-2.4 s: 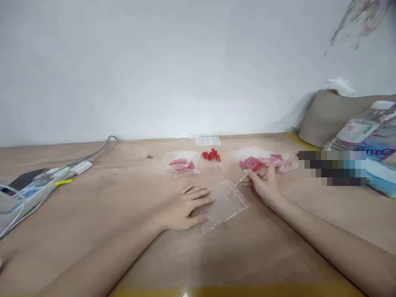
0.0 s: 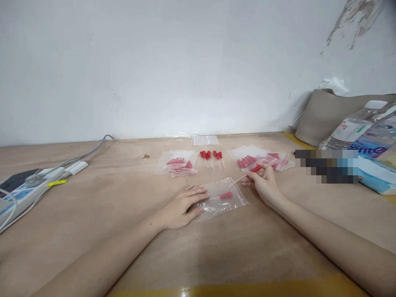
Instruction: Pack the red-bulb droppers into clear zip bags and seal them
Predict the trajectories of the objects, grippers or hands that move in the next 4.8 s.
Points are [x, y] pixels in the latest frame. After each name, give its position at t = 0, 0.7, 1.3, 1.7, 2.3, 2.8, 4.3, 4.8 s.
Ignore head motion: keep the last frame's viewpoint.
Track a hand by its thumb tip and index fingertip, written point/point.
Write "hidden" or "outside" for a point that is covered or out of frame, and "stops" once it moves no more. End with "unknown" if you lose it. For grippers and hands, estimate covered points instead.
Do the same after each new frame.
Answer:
red-bulb dropper: [247, 174] [234, 188] [220, 199] stops
red-bulb dropper: [222, 160] [222, 160] [222, 160] [222, 160] [242, 160] [240, 178] [220, 197] [220, 197]
red-bulb dropper: hidden hidden hidden [220, 162] [220, 162] [220, 162] [227, 165] [235, 180]
right hand: [245, 171]/[257, 165] [239, 190]/[239, 187] [237, 190]/[233, 189] [226, 162]/[228, 159] [239, 163]/[245, 148] [239, 177]/[246, 166] [229, 151]/[229, 155] [244, 169]/[247, 171]

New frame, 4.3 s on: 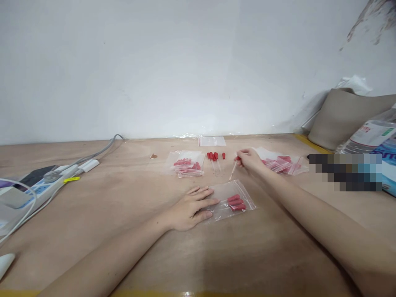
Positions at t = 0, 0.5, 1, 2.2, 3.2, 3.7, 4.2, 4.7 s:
clear zip bag: [229, 200] [230, 200] [230, 200] [229, 201] [229, 201] [238, 178] [241, 162] [240, 161]
clear zip bag: hidden hidden hidden hidden hidden [172, 161] [174, 161] [162, 147]
red-bulb dropper: [231, 208] [231, 208] [231, 208] [231, 208] [231, 208] [241, 187] hidden hidden
red-bulb dropper: [230, 204] [230, 204] [230, 204] [230, 204] [230, 204] [240, 182] hidden hidden
red-bulb dropper: [227, 200] [227, 200] [227, 200] [227, 200] [227, 200] [238, 176] hidden hidden
red-bulb dropper: [235, 167] [244, 183] [228, 195] [226, 196] [226, 196] [237, 173] hidden hidden
red-bulb dropper: [224, 161] [224, 161] [224, 161] [246, 178] [224, 192] [236, 170] hidden hidden
left hand: [212, 214]/[220, 201] [212, 214]/[220, 195] [212, 214]/[219, 193] [212, 215]/[220, 197] [212, 214]/[220, 190] [194, 183]/[197, 170] [171, 161]/[164, 161] [159, 142]/[156, 139]
right hand: [237, 153]/[236, 157] [253, 172]/[256, 174] [240, 191]/[237, 194] [251, 171]/[257, 169] [237, 179]/[240, 184] [250, 165]/[250, 167] [251, 162]/[260, 153] [213, 163]/[218, 154]

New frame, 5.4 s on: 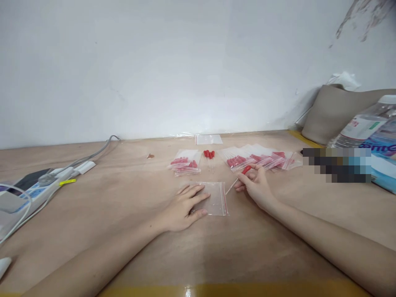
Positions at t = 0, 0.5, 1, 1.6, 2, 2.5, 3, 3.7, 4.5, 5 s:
clear zip bag: [207, 199] [214, 191] [216, 191] stops
red-bulb dropper: [239, 179] [226, 185] [224, 187] [215, 195] stops
red-bulb dropper: [213, 159] [213, 159] [213, 159] [213, 159] [212, 158] [245, 172] [224, 188] [215, 193] stops
red-bulb dropper: hidden hidden hidden hidden hidden [207, 159] [207, 159] [207, 159] [243, 170] [240, 174]
left hand: [205, 213]/[209, 195] [209, 204]/[211, 187] [202, 206]/[208, 191] [204, 203]/[210, 188] [201, 202]/[205, 197] [203, 199]/[208, 195] [203, 201]/[210, 185] [202, 200]/[209, 193] [201, 201]/[209, 193] [202, 200]/[209, 187]
right hand: [237, 173]/[249, 167] [235, 184]/[237, 180] [230, 186]/[236, 184] [228, 168]/[228, 169] [209, 159]/[211, 157] [241, 168]/[249, 156] [229, 187]/[231, 186] [214, 164]/[217, 156] [240, 167]/[254, 163] [243, 170]/[250, 166]

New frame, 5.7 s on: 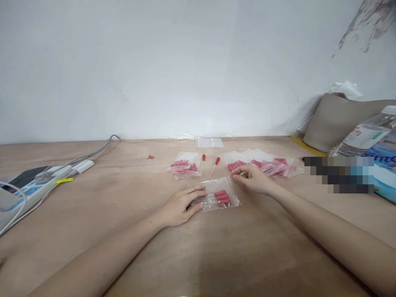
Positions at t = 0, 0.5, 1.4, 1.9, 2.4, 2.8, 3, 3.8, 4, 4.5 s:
red-bulb dropper: [215, 165] [214, 163] [227, 184] [212, 191] [212, 191] [212, 191] [212, 191] [212, 191] [212, 191] hidden
red-bulb dropper: [204, 163] [204, 163] [204, 163] [204, 163] [209, 159] [246, 160] [246, 173] [239, 176] [240, 176] [223, 183]
right hand: [232, 177]/[231, 177] [211, 161]/[213, 160] [228, 186]/[228, 183] [221, 170]/[221, 166] [210, 163]/[210, 156] [240, 161]/[242, 160] [243, 172]/[254, 157] [238, 172]/[244, 169] [240, 172]/[244, 169] [225, 182]/[231, 180]

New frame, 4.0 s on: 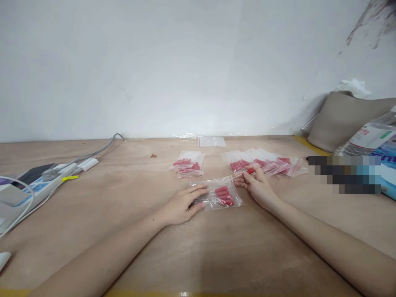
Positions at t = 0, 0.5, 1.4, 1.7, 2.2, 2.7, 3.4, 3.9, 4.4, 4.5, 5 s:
clear zip bag: [220, 193] [219, 193] [217, 193] [218, 194] [219, 194] [215, 177] [209, 168] stops
red-bulb dropper: [243, 175] [226, 182] [217, 186] [215, 187] hidden hidden hidden hidden hidden hidden hidden
zip bag of red droppers: [187, 162] [187, 162] [187, 162] [187, 162] [188, 160] [164, 165] stops
zip bag of red droppers: hidden hidden hidden [192, 167] [193, 166] [175, 166] stops
left hand: [204, 204]/[211, 192] [205, 205]/[212, 187] [205, 205]/[213, 188] [205, 205]/[212, 189] [208, 179]/[210, 169] [191, 174]/[190, 171] [201, 178]/[205, 176] [201, 179]/[198, 181] [200, 179]/[197, 182] [200, 179]/[197, 183] [195, 177]/[196, 165]
right hand: [243, 171]/[247, 169] [228, 181]/[234, 179] [226, 186]/[225, 184] [227, 179]/[229, 182] [231, 176]/[232, 172] [231, 176]/[236, 173] [223, 174]/[222, 178] [221, 176]/[219, 178] [211, 178]/[212, 182] [218, 177]/[218, 181] [221, 178]/[222, 177]

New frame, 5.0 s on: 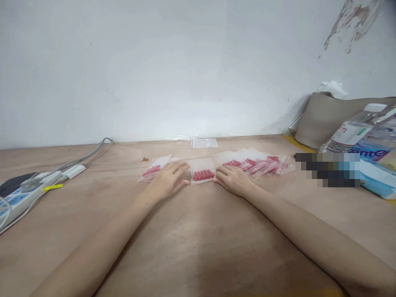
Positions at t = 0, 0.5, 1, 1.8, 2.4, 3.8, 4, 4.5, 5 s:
clear zip bag: [203, 171] [182, 168] stops
zip bag of red droppers: [155, 168] [153, 164] [198, 167] [206, 169] [204, 169] [184, 167] [184, 168] [179, 165] [171, 166]
zip bag of red droppers: [163, 170] [163, 170] [163, 170] [163, 170] [163, 170] [150, 160] [170, 162] [197, 167] [212, 169]
left hand: [188, 180]/[189, 167] [151, 168]/[157, 161] [200, 169]/[205, 161] [196, 179]/[197, 180] [198, 179]/[196, 183] [151, 153]/[156, 152] [170, 155]/[174, 152] [191, 173]/[193, 155] [187, 184]/[195, 175]
right hand: [214, 180]/[216, 178] [188, 178]/[180, 171] [211, 174]/[208, 163] [219, 176]/[219, 178] [204, 178]/[208, 181] [184, 180]/[181, 169] [191, 174]/[192, 162] [207, 174]/[199, 172] [228, 174]/[224, 175]

